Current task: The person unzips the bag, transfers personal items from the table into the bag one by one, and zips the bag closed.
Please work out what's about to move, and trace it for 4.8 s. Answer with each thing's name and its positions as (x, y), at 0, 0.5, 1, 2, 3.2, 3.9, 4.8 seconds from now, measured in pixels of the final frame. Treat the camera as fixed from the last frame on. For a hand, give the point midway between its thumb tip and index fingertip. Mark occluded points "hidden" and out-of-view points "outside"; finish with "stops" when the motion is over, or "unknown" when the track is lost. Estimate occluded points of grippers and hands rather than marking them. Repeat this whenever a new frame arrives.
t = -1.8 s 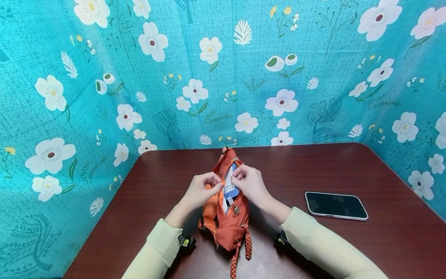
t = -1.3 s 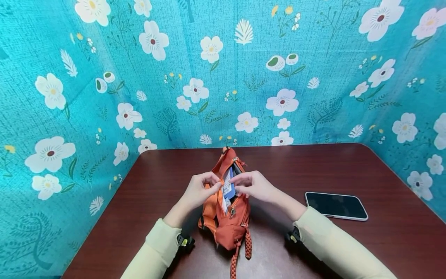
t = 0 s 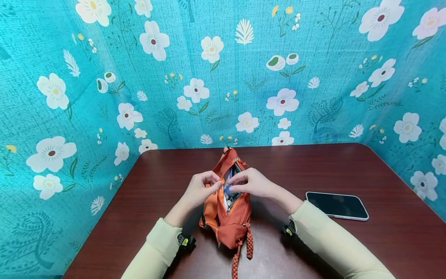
right hand: (232, 187) (232, 188) (231, 187) (231, 184) (272, 182) (312, 190) (335, 200)

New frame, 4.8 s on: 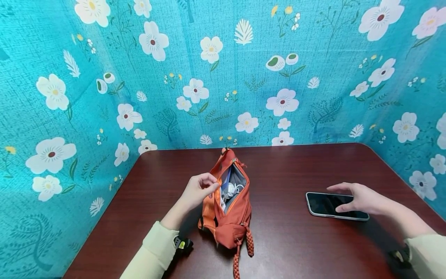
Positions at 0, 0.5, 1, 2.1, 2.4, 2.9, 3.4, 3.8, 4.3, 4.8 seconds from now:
black smartphone in pale case: (337, 206) (337, 206) (337, 206) (339, 207) (340, 208) (340, 208) (330, 201) (315, 191) (295, 186) (282, 185)
right hand: (335, 201) (340, 205) (340, 206) (337, 206) (337, 203) (340, 199) (332, 191) (318, 182) (302, 178) (288, 177)

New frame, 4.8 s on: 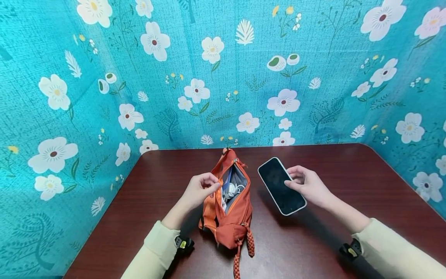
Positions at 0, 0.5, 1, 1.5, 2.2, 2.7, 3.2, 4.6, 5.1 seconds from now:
black smartphone in pale case: (282, 186) (264, 188) (249, 189) (244, 188) (237, 184) stops
right hand: (289, 178) (273, 180) (258, 180) (253, 180) (245, 178) (240, 180) stops

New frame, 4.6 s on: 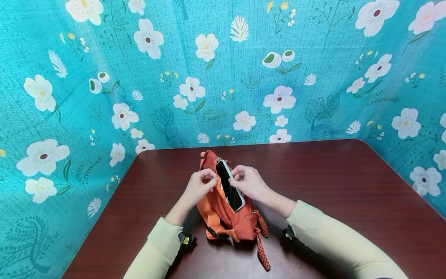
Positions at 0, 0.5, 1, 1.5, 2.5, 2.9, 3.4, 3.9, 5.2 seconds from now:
orange zippered waist bag: (226, 203) (228, 201) (233, 196) stops
black smartphone in pale case: (229, 186) (231, 183) (238, 179) (234, 185) (233, 186) stops
left hand: (222, 180) (221, 175) (225, 173) (223, 179) (221, 182) (222, 181) (221, 182) (221, 182) (213, 182)
right hand: (233, 179) (235, 178) (242, 174) (238, 180) (237, 180) (236, 183) (240, 177) (244, 174) (252, 168)

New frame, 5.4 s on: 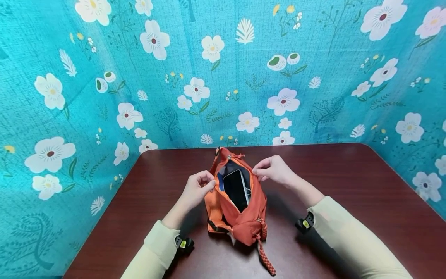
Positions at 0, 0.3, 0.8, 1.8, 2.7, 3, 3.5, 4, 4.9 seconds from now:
left hand: (219, 183) (223, 182) (223, 182) (223, 182) (226, 184) (227, 184) (227, 184) (228, 184) (231, 151)
right hand: (257, 172) (255, 174) (255, 192) (258, 190) (254, 181) (244, 161) (238, 160) stops

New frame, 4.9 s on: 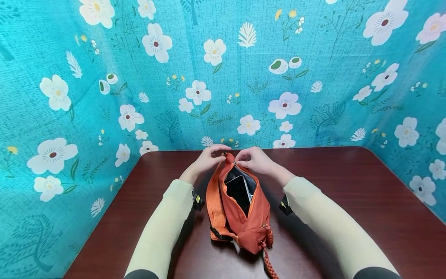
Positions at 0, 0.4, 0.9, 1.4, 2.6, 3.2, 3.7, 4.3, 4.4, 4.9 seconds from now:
left hand: (232, 154) (236, 158) (236, 158) (235, 158) (239, 158) (237, 157) (235, 175) (243, 227) (244, 233) (246, 242)
right hand: (240, 163) (239, 162) (241, 165) (246, 185) (257, 225) (255, 223) (252, 183) (245, 159) (243, 157) (238, 161)

